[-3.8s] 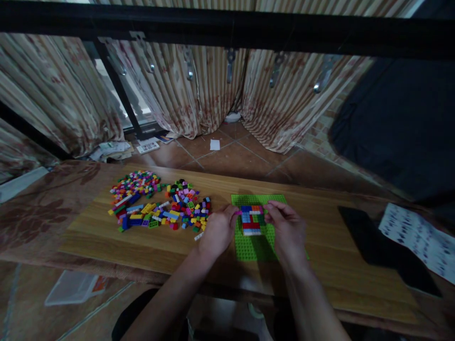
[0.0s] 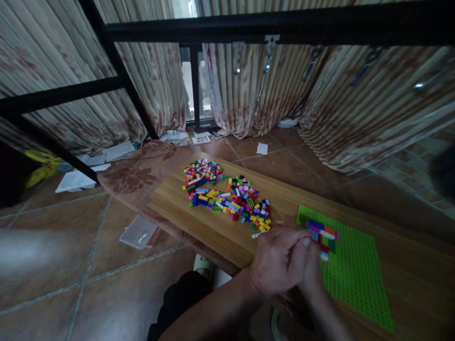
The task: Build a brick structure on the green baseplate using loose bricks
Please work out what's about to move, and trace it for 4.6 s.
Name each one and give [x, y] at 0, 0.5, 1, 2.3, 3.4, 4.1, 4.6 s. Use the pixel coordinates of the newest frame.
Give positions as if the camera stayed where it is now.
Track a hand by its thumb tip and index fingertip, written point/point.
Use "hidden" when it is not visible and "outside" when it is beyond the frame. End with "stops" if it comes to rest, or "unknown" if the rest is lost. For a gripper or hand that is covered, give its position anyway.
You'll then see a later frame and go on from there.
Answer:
left hand: [307, 243]/[319, 242] [261, 209]/[272, 207] [243, 198]/[252, 194] [243, 198]/[248, 196] [235, 218]/[229, 204] [235, 218]/[239, 211] [288, 234]/[291, 230]

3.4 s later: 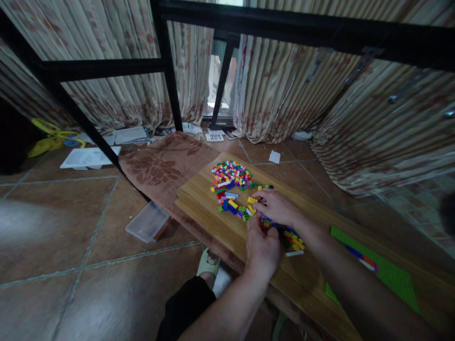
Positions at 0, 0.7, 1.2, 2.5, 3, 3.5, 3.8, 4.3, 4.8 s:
yellow brick: hidden hidden [389, 265] [374, 272] [372, 271] [375, 273] stops
left hand: [273, 230]/[265, 213] [272, 230]/[275, 223] [339, 260]/[340, 255] [350, 272]/[348, 258] [353, 275]/[354, 261] [353, 275]/[353, 260] [354, 276]/[355, 261] [377, 279]/[383, 280] [367, 278]/[362, 284]
right hand: [255, 204]/[252, 201] [261, 199]/[255, 193] [404, 269]/[390, 260] [385, 272]/[372, 265] [381, 272]/[372, 271] [377, 269]/[375, 271] [401, 274]/[394, 277] [357, 268]/[348, 263] [296, 245]/[291, 259]

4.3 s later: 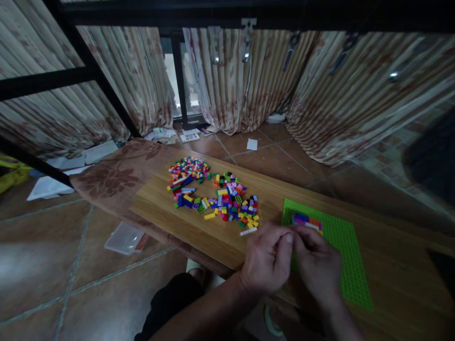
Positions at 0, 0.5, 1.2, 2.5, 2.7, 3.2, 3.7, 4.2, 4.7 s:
blue brick: hidden [181, 202] [181, 202] [181, 202] [181, 202] [181, 202] [191, 207] [267, 220] [308, 224]
left hand: [292, 240]/[299, 240] [276, 241]/[279, 248] [250, 221]/[258, 228] [237, 202]/[247, 212] [238, 202]/[244, 217] [237, 214]/[248, 220] [231, 218]/[242, 222] [259, 215]/[263, 206] [304, 227]/[314, 224]
right hand: [291, 234]/[288, 231] [248, 226]/[249, 240] [225, 195]/[218, 192] [216, 177]/[219, 181] [216, 182]/[219, 184] [196, 194]/[194, 195] [189, 208]/[188, 209] [269, 221]/[272, 216] [339, 222]/[328, 221]

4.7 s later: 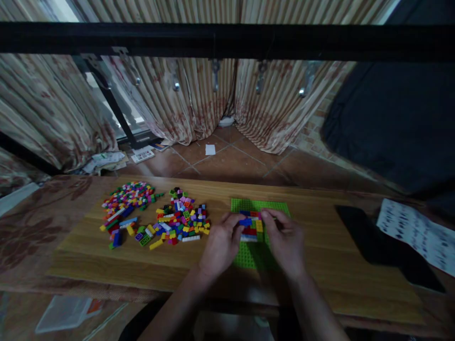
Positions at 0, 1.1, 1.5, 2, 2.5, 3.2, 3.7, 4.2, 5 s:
blue brick: [117, 239] [117, 239] [117, 239] [117, 239] [117, 239] [117, 239] [111, 245] [130, 233] [232, 232]
left hand: [241, 227]/[249, 221] [241, 218]/[240, 209] [244, 218]/[242, 210] [244, 217]/[242, 210] [226, 216]/[230, 210] [189, 225]/[193, 217] [114, 248]/[112, 243] [129, 240]/[135, 236] [228, 232]/[232, 230]
right hand: [263, 213]/[259, 214] [260, 217]/[263, 212] [256, 217]/[257, 214] [255, 217]/[256, 214] [264, 211]/[262, 214] [272, 219]/[271, 218] unknown

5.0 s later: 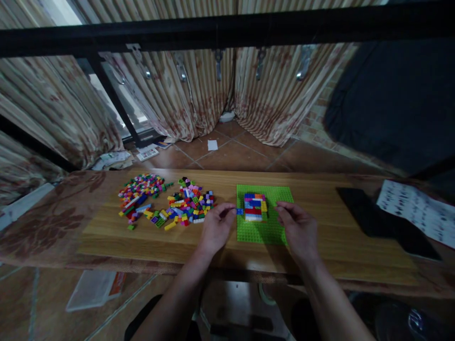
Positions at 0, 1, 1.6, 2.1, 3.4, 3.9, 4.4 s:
blue brick: [239, 211] [249, 205] [248, 205] [249, 205] hidden [252, 203] hidden
left hand: [235, 211]/[238, 209] [247, 201]/[247, 195] [244, 199]/[245, 193] [245, 200]/[243, 195] [247, 201]/[247, 195] [246, 198]/[247, 196] [250, 198]/[247, 196]
right hand: [277, 206]/[276, 204] [275, 198]/[271, 198] [274, 196]/[270, 196] [269, 197]/[267, 199] [262, 199]/[261, 200] stops

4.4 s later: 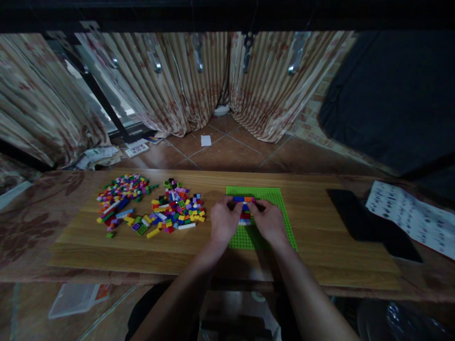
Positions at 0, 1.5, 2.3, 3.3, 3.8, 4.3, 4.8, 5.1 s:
lime green brick: hidden hidden hidden hidden hidden [181, 210] [196, 227] [228, 221]
left hand: [239, 203]/[236, 200] [214, 205]/[218, 204] [141, 207]/[148, 205] [53, 232]/[54, 229] [52, 231]/[56, 228] [62, 226]/[69, 221] [199, 231]/[207, 223] [228, 226]/[233, 227]
right hand: [250, 202]/[250, 205] [271, 203]/[265, 207] [193, 271]/[187, 272] [173, 231]/[173, 230] [180, 210]/[179, 207] [176, 212]/[174, 208] [196, 225]/[200, 227] [229, 214]/[229, 217]

